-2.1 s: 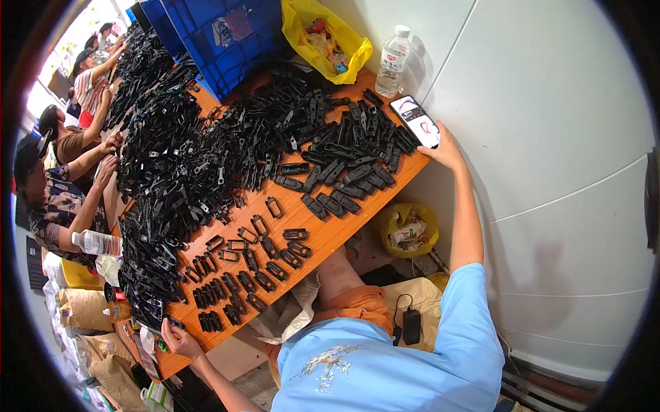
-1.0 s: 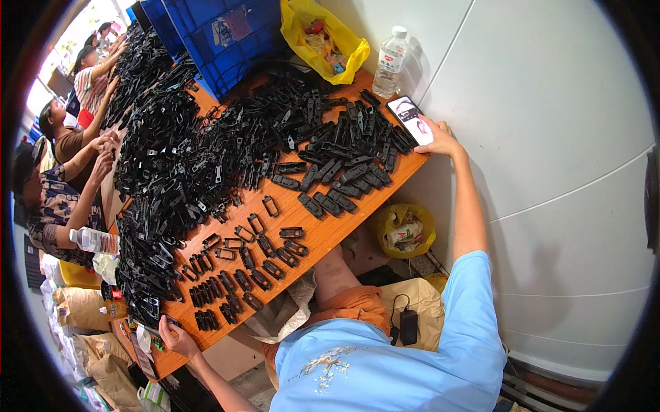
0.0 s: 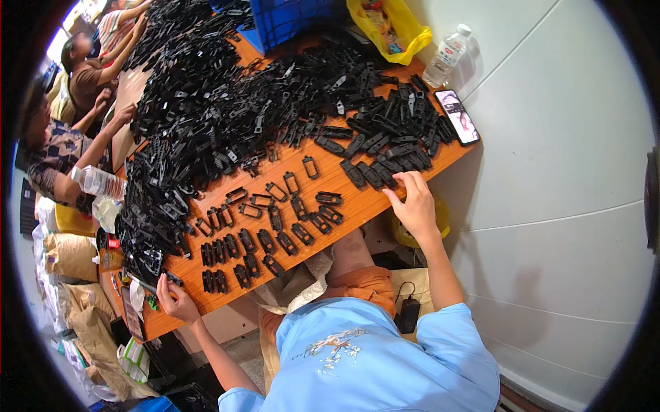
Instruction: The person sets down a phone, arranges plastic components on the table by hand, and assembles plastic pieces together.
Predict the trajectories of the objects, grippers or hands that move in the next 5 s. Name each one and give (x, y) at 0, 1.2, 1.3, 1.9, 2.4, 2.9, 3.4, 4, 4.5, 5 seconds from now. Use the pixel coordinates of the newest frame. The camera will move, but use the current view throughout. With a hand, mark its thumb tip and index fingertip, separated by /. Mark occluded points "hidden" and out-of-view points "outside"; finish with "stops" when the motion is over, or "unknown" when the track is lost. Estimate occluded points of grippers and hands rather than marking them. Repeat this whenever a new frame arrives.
small black plastic insert: hidden (276, 156) (281, 153) (322, 163) (319, 168) (316, 167) hidden hidden (315, 168) (315, 168)
small black plastic insert: hidden hidden hidden hidden hidden hidden hidden (287, 153) (298, 136) (301, 162)
left hand: (168, 285)/(163, 276) (202, 404)/(205, 408) (193, 401)/(195, 405) (169, 380)/(170, 380) (158, 377)/(160, 379) (160, 380)/(160, 380) (157, 375)/(159, 378) (157, 376)/(156, 382) stops
right hand: (388, 192)/(396, 179) (287, 152)/(281, 150) (294, 152)/(289, 152) (322, 168)/(325, 162) (319, 169)/(324, 167) (317, 172)/(322, 165) (293, 168)/(296, 158) (292, 158)/(294, 153) (294, 145)/(291, 123) (305, 162)/(296, 150)

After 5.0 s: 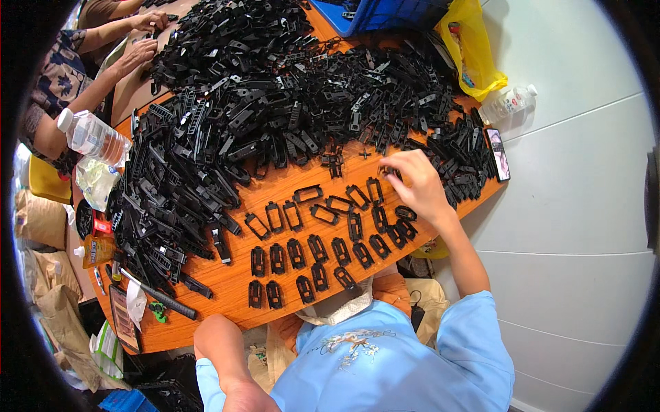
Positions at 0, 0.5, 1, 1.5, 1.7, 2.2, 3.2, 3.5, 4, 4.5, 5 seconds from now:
small black plastic insert: (387, 170) (374, 185) (373, 187) (376, 190) hidden hidden (376, 198) stops
small black plastic insert: hidden hidden hidden hidden hidden (335, 157) (372, 156) (371, 156) (363, 186) (359, 196) (358, 193)
right hand: (394, 172)/(390, 158) (391, 198)/(378, 187) (388, 198)/(373, 190) (397, 193)/(385, 185) (375, 184)/(369, 176) (337, 162)/(342, 153) (381, 161)/(375, 152) (379, 158)/(379, 153) (372, 189)/(377, 188) (370, 198)/(376, 197) (369, 195)/(375, 194)

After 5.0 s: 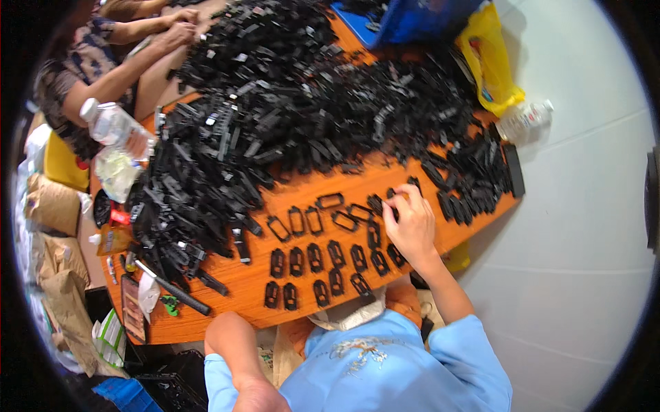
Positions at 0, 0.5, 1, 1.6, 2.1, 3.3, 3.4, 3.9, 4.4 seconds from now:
small black plastic insert: hidden hidden hidden (378, 136) (387, 132) (359, 217) stops
right hand: (388, 206)/(394, 206) (387, 207)/(390, 203) (393, 208)/(388, 203) (369, 145)/(379, 126) (378, 132)/(383, 119) (371, 217)/(371, 210) (370, 217)/(371, 210) (377, 190)/(381, 177) (375, 172)/(376, 161)

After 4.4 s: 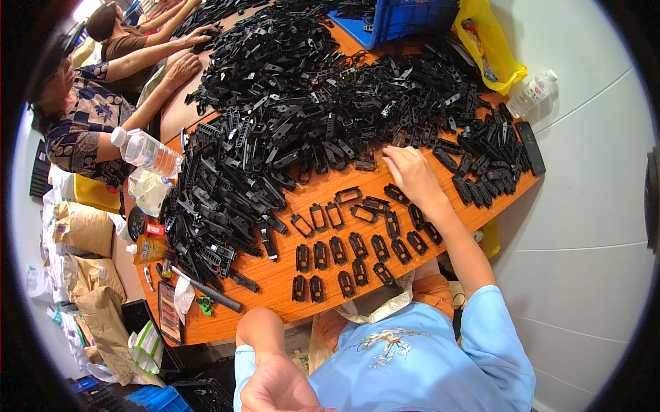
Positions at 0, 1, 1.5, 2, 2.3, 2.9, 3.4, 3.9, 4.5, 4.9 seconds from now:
small black plastic insert: (364, 165) (346, 195) stops
right hand: (387, 163)/(387, 152) (356, 191)/(357, 186) (356, 191)/(357, 186) (356, 194)/(358, 189) (357, 193)/(359, 189) (352, 194)/(353, 189) (364, 177)/(366, 168) (370, 156)/(381, 150) (372, 151)/(378, 152) (382, 151)/(384, 150)

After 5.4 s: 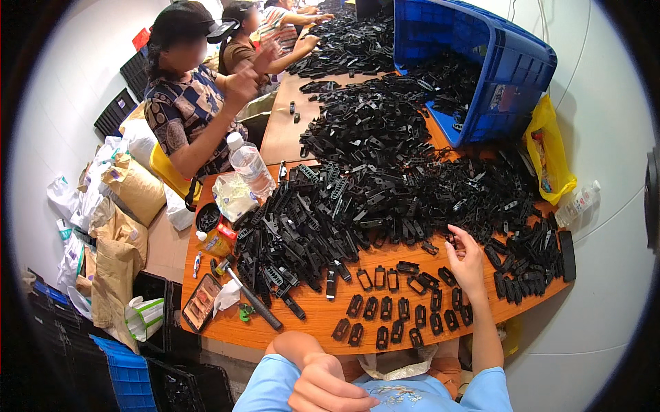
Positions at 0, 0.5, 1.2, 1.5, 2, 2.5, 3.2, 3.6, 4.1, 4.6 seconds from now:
small black plastic insert: (452, 240) (451, 249) (397, 271) (392, 274) (391, 273) (392, 279) (391, 280) (393, 280) stops
right hand: (450, 243)/(450, 230) (449, 249)/(449, 235) (399, 281)/(404, 279) (393, 281)/(400, 284) (407, 280)/(404, 274) (406, 277)/(402, 275) (401, 277)/(400, 278) (404, 283)/(401, 281) (436, 248)/(437, 240) (431, 254)/(432, 244)

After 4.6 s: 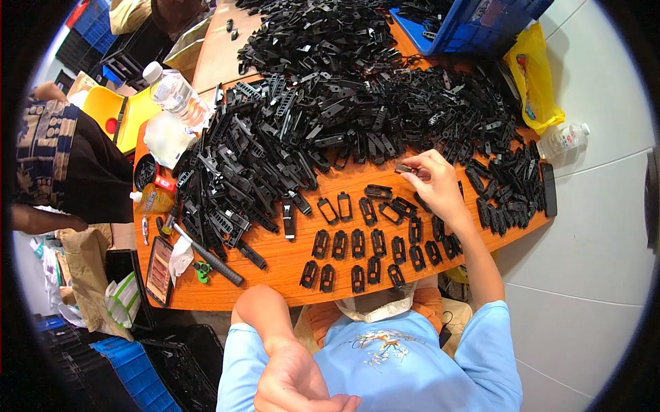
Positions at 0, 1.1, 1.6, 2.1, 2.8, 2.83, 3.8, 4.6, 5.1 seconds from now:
small black plastic insert: (406, 169) (348, 188) (347, 203) stops
small black plastic insert: hidden hidden hidden hidden hidden hidden (417, 111) (426, 167) (418, 164)
left hand: outside outside outside outside outside outside outside outside (346, 403)/(353, 403)
right hand: (406, 175)/(407, 163) (362, 200)/(352, 186) (356, 223)/(353, 216) (352, 224)/(349, 218) (373, 192)/(373, 186) (382, 181)/(383, 175) (427, 108)/(425, 109) (419, 118)/(418, 117) (414, 172)/(424, 156)

